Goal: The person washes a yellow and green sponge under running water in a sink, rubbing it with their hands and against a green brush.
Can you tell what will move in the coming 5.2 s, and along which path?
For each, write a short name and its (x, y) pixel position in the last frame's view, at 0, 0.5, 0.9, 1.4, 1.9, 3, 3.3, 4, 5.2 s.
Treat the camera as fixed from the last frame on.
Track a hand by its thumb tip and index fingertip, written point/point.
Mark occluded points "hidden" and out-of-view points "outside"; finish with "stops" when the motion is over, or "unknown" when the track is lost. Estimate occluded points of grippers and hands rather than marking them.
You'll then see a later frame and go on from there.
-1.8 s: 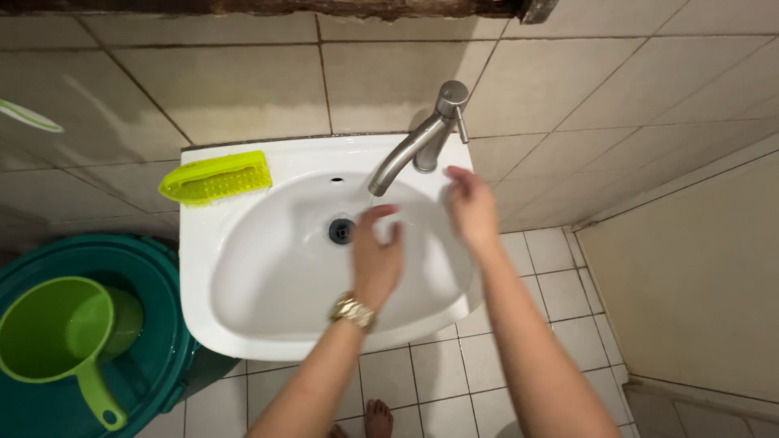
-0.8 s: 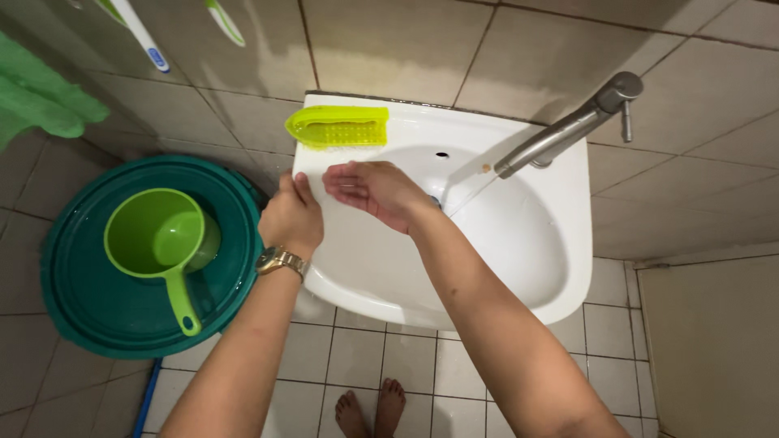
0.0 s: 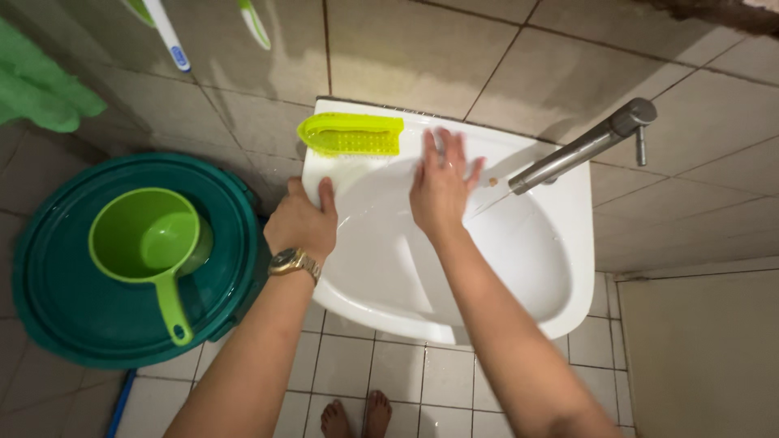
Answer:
right hand: (428, 173)/(437, 138) (472, 187)/(490, 169) (507, 182)/(501, 174) (446, 165)/(465, 148) (483, 199)/(481, 201) (471, 183)/(481, 197) (522, 156)/(518, 151) (494, 198)/(507, 210) (492, 178)/(496, 191)

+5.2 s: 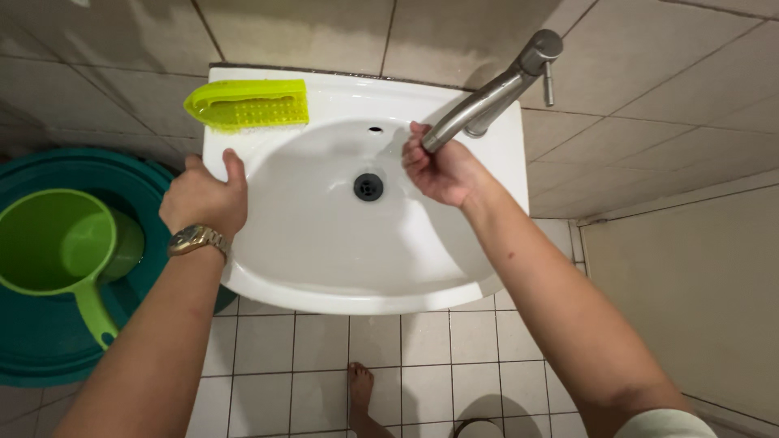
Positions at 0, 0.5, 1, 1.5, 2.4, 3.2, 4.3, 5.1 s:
metal faucet lever: (549, 85) (549, 85) (549, 85) (549, 85) (549, 85) (549, 85) (549, 85) (536, 97)
left hand: (232, 154)/(208, 174) (236, 157)/(209, 176) (235, 155)/(209, 174) (234, 157)/(210, 178) (234, 160)/(211, 181) (233, 157)/(211, 175) (406, 156)/(401, 165) (422, 166)/(429, 177)
right hand: (414, 129)/(419, 143) (437, 238)/(425, 240) (356, 189)/(342, 207) (355, 180)/(340, 192) (389, 136)/(376, 129) (415, 139)/(414, 145) (402, 164)/(392, 169) (546, 77)/(546, 103)

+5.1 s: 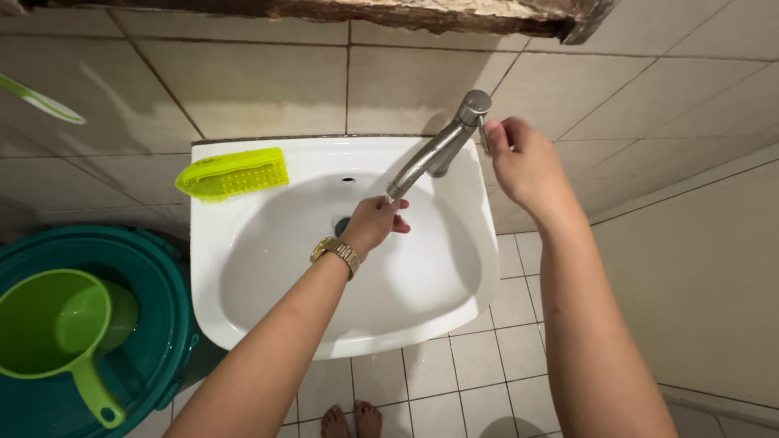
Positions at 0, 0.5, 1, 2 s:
metal faucet lever: (484, 135) (466, 139) (463, 120) (463, 120)
left hand: (396, 200)/(405, 209) (397, 203)/(402, 204) (369, 276)/(395, 215) (350, 258)/(347, 232)
right hand: (489, 119)/(493, 139) (461, 119)/(461, 158) (409, 212)/(362, 218) (352, 232)/(350, 242)

